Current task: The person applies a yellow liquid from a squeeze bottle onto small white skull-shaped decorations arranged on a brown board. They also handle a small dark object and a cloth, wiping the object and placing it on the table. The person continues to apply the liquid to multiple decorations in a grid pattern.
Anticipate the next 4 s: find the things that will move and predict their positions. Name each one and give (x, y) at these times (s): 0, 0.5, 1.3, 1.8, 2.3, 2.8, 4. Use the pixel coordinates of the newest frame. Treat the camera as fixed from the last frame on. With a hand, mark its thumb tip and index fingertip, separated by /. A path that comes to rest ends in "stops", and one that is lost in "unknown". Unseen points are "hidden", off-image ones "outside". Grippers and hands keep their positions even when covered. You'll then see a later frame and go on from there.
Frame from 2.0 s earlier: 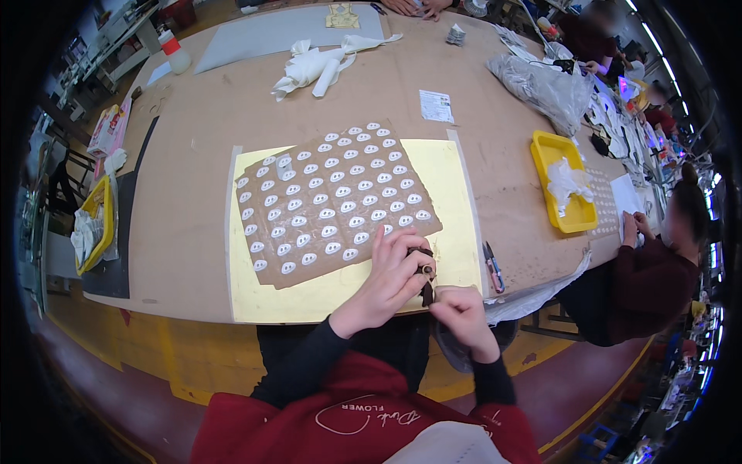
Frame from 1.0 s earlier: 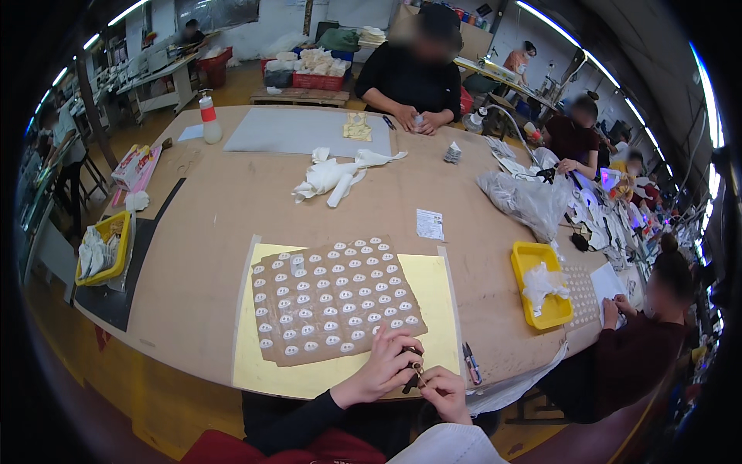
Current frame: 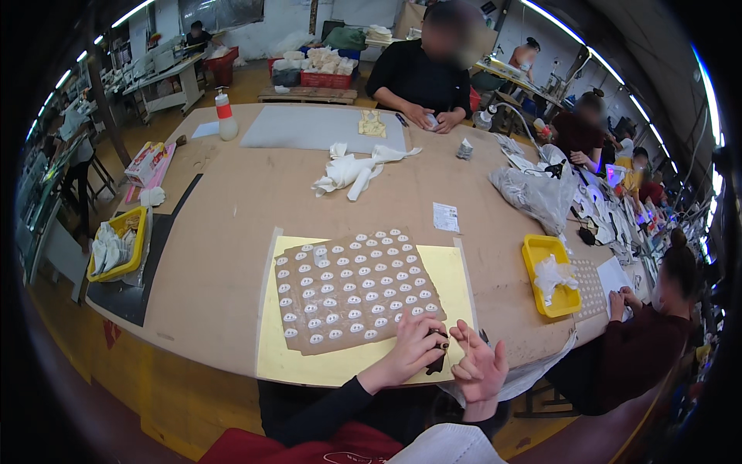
dark brown cloth: (436, 355) (431, 356) (431, 358) (430, 359) (437, 352) hidden (424, 342)
left hand: (441, 354)/(446, 342) (434, 353)/(438, 345) (432, 356)/(436, 351) (431, 353)/(434, 350) (432, 358)/(438, 339) (136, 223)/(136, 216) (115, 227)/(117, 225)
right hand: (499, 336)/(463, 326) (455, 359)/(454, 372) (434, 383)/(443, 370) (461, 369)/(447, 374) (428, 348)/(433, 340) (443, 326)/(448, 324) (431, 353)/(439, 352)

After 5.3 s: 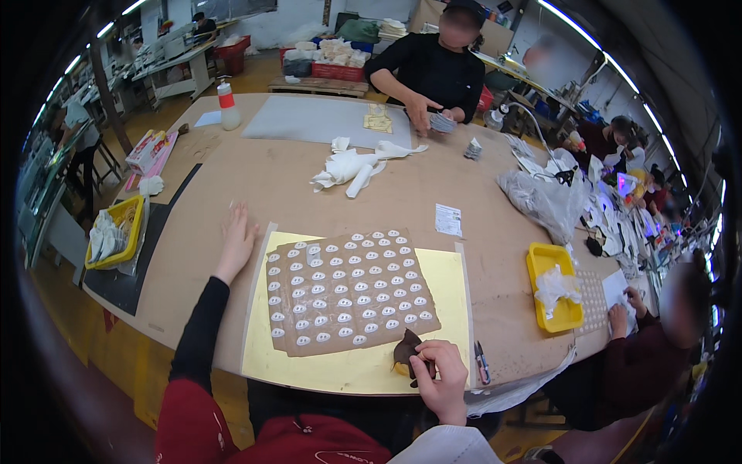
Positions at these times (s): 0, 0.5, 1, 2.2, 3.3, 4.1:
dark brown cloth: (409, 351) (422, 358) (422, 365) (427, 371) stops
left hand: (257, 226)/(248, 204) (435, 368)/(451, 326) (433, 367)/(443, 353) (429, 364)/(435, 361) (435, 363)/(442, 357) (435, 361)/(441, 356)
right hand: (414, 360)/(422, 358) (431, 358)/(430, 354) (433, 372)/(434, 368) (464, 365)/(454, 375) (457, 361)/(452, 371) (435, 382)/(444, 372)

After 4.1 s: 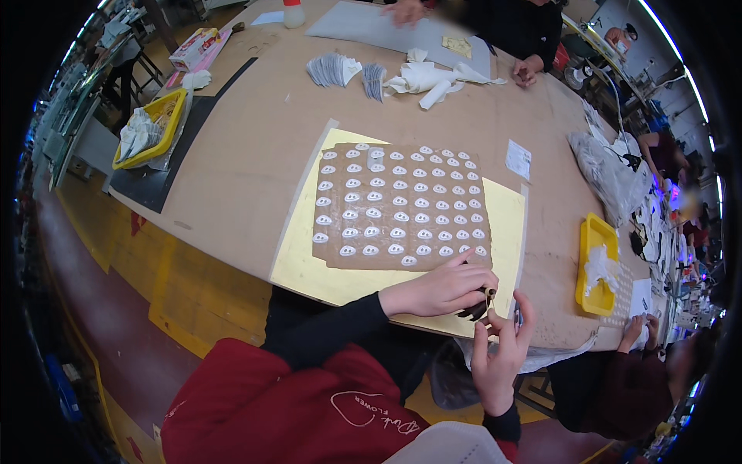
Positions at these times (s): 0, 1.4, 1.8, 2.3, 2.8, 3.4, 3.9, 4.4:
dark brown cloth: (475, 306) (505, 285) (493, 290) (488, 294) (489, 290) (482, 305) (497, 328) (505, 305)
yellowish rubber band: (490, 302) (520, 289) (502, 268) (503, 273) (499, 280) (490, 285) (501, 286) (511, 286)
left hand: (484, 302)/(489, 297) (499, 289)/(506, 280) (494, 279)/(496, 273) (492, 282)/(498, 274) (488, 281)/(493, 279) (483, 288)/(490, 285) (495, 319)/(506, 310) (496, 288)/(502, 278)
right hand: (479, 325)/(491, 316) (501, 312)/(509, 299) (524, 307)/(530, 301) (506, 286)/(513, 281) (492, 302)/(498, 297) (509, 301)/(495, 291) (518, 311)/(506, 313) (487, 325)/(504, 310)

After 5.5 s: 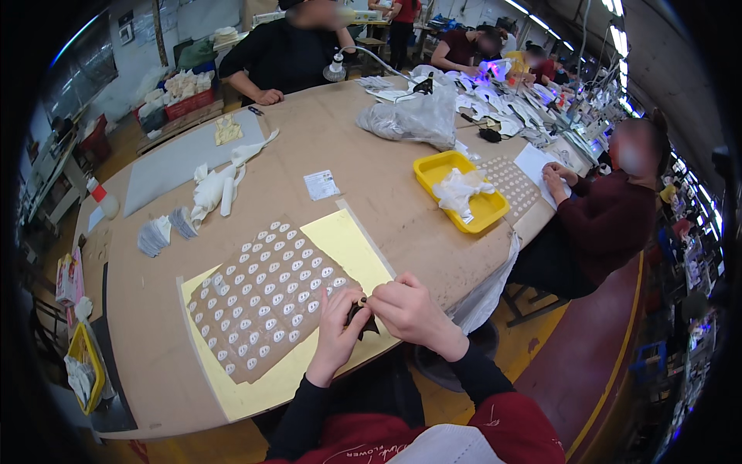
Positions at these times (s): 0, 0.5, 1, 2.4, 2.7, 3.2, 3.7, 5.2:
squeeze bottle of yellow liquid: hidden hidden hidden hidden hidden hidden (355, 315) (328, 340)
dark brown cloth: (363, 320) (355, 318) (359, 322) (379, 325) (380, 317) (365, 316) (358, 316) (338, 332)
yellowish rubber band: (364, 300) (360, 303) (359, 303) (379, 308) (377, 307) (373, 305) (369, 303) (341, 323)
left hand: (366, 312)/(364, 303) (358, 310)/(362, 303) (356, 310)/(360, 303) (377, 317)/(376, 307) (385, 312)/(382, 302) (374, 313)/(372, 298) (371, 320)/(358, 292) (341, 340)/(331, 321)
right hand: (374, 308)/(375, 303) (365, 319)/(362, 313) (364, 321)/(363, 313) (384, 304)/(382, 303) (395, 311)/(392, 301) (376, 316)/(371, 303) (375, 312)/(374, 296) (420, 292)/(427, 269)

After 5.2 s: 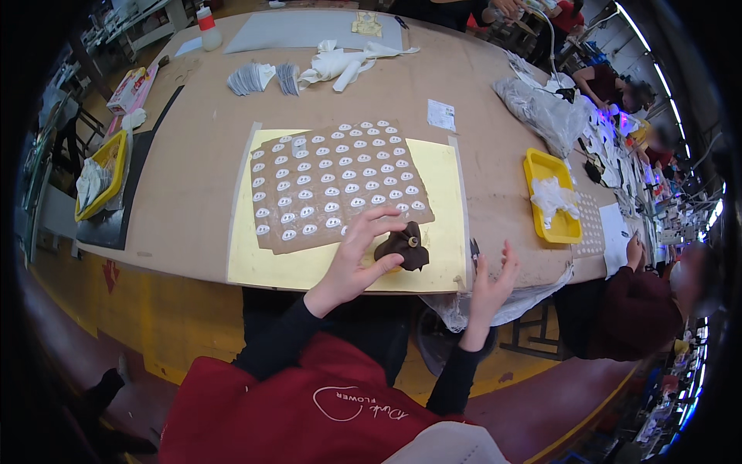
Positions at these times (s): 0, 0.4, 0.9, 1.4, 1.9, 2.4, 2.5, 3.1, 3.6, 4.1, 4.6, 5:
squeeze bottle of yellow liquid: (390, 251) (383, 261) hidden hidden hidden (414, 251) (411, 252) (413, 251) (415, 250) (421, 251) (427, 252) (431, 253)
dark brown cloth: (403, 248) (402, 247) (406, 249) (411, 250) (416, 257) (426, 259) (426, 261) (429, 260) (430, 258) (428, 260) (441, 258) (444, 257)
blue-handled thread snips: (475, 254) (479, 265) (423, 272) (424, 280) (424, 288) (443, 294) (443, 295) (443, 294) (443, 295) (447, 292) (460, 293) (460, 296)
yellowish rubber band: (413, 241) (413, 245) (420, 254) (428, 253) (426, 256) (436, 260) (437, 265) (439, 263) (440, 250) (446, 252) (457, 259) (464, 256)
left hand: (401, 258)/(404, 234) (406, 261)/(401, 252) (401, 262)/(399, 258) (402, 268)/(400, 265) (405, 260)/(405, 251) (416, 272)/(412, 270) (418, 274)/(413, 272) (421, 276)/(414, 273) (415, 269)/(408, 260) (426, 247)/(426, 245) (432, 271)/(432, 274) (421, 261)/(415, 252)
right hand: (481, 260)/(499, 244) (483, 265)/(486, 266) (427, 278)/(419, 291) (426, 265)/(424, 285) (424, 290)/(410, 298) (441, 280)/(427, 296) (440, 277)/(429, 296) (438, 275)/(433, 295) (440, 278)/(433, 299) (447, 269)/(430, 285) (457, 271)/(447, 290) (460, 279)/(448, 299)

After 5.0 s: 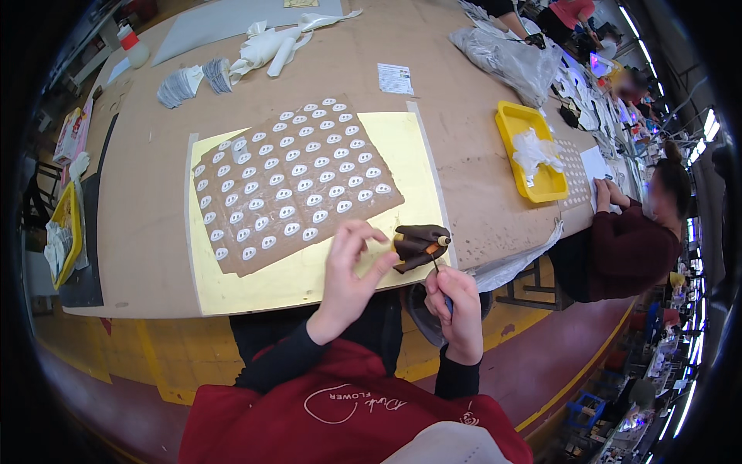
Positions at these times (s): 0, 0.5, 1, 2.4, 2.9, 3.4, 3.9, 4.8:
squeeze bottle of yellow liquid: (405, 244) (423, 245) (422, 244) (430, 247) (424, 264) (460, 338) (479, 324) (444, 241)
dark brown cloth: (420, 246) (434, 252) (434, 257) (496, 253) (476, 197) stops
blue-handled thread snips: (444, 290) (447, 290) (448, 294) (543, 289) (486, 186) stops
left hand: (395, 255)/(387, 246) (427, 256)/(420, 256) (423, 258)/(420, 253) (444, 270)/(440, 217) (407, 245)/(423, 235) (423, 303)/(432, 316) (246, 224)/(245, 209) (165, 219)/(166, 203)
right hand: (442, 268)/(432, 291) (448, 264)/(433, 282) (447, 269)/(437, 288) (534, 260)/(548, 256) (454, 253)/(474, 227) (438, 352)/(451, 320) (455, 344)/(481, 295) (426, 243)/(447, 209)

